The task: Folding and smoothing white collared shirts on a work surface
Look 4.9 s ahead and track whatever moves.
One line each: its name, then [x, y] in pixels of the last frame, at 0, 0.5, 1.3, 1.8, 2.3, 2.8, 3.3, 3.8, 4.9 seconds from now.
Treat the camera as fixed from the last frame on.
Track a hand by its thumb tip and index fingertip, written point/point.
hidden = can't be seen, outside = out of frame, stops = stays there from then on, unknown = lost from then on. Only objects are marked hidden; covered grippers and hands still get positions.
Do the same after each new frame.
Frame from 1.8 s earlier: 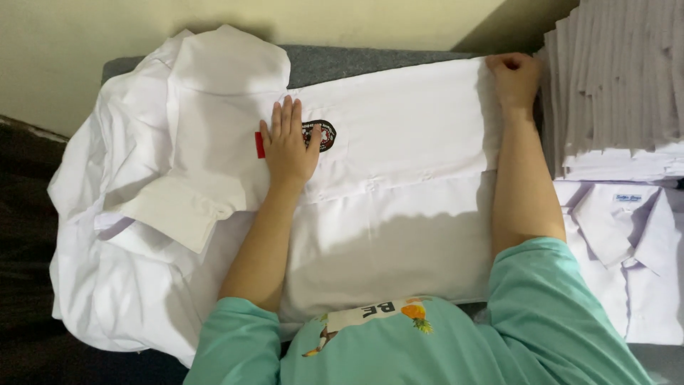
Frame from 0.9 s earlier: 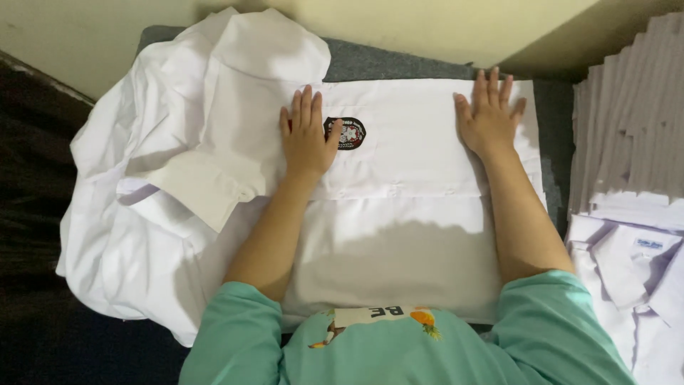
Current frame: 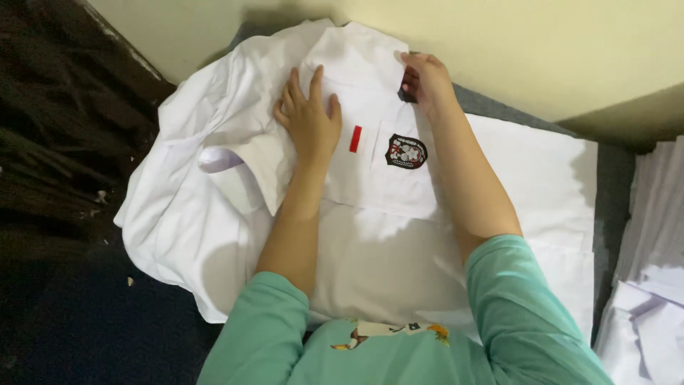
left hand: [332, 100]/[320, 70] [328, 98]/[304, 71] [332, 85]/[331, 71] [347, 98]/[332, 66] [280, 127]/[274, 130] [270, 120]/[267, 128] [277, 108]/[273, 116] [272, 114]/[276, 113] [287, 93]/[289, 71]
right hand: [400, 54]/[413, 59] [410, 57]/[426, 45] [416, 56]/[414, 50] [374, 59]/[379, 27] [320, 108]/[319, 74] [320, 110]/[318, 78] [299, 118]/[297, 105] [318, 84]/[309, 83] [345, 74]/[336, 66]

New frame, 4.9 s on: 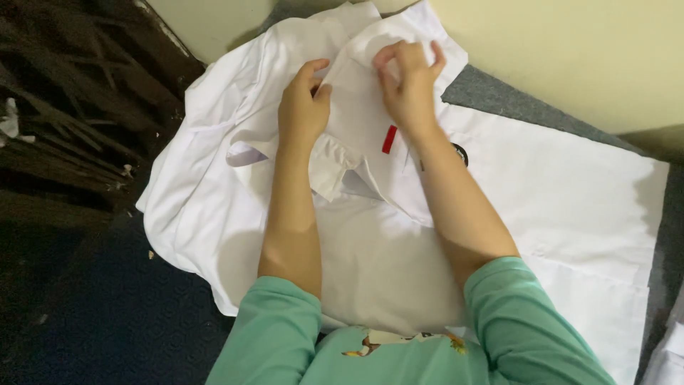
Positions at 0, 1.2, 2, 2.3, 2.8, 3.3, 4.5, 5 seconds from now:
white collared shirt with pocket badge: [425, 222] [425, 222] [427, 223] [423, 222] [420, 219] [426, 218] [425, 239] [425, 234]
left hand: [323, 89]/[327, 65] [328, 91]/[331, 93] [332, 99]/[353, 64] [393, 135]/[387, 92] [392, 139]/[384, 94] [393, 144]/[385, 96] [312, 200]/[318, 193] [317, 200]/[314, 182]
right hand: [388, 72]/[380, 64] [372, 67]/[369, 71] [439, 83]/[422, 68] [395, 146]/[396, 108] [620, 180]/[640, 162] [530, 209]/[547, 181] [571, 260]/[609, 232] [344, 234]/[346, 218]

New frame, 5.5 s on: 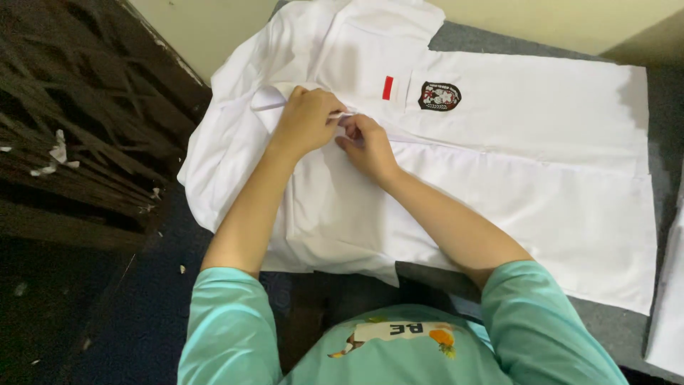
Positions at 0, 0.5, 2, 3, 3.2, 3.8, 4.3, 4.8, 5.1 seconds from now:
left hand: [336, 119]/[340, 118] [336, 120]/[335, 118] [334, 118]/[332, 116] [338, 128]/[337, 124] [340, 129]/[340, 125] [338, 130]/[339, 120] [335, 134]/[335, 128] [337, 129]/[340, 121] [341, 130]/[334, 127]
right hand: [338, 141]/[343, 128] [339, 138]/[341, 128] [338, 126]/[347, 124] [339, 132]/[348, 130] [341, 129]/[350, 127] stops

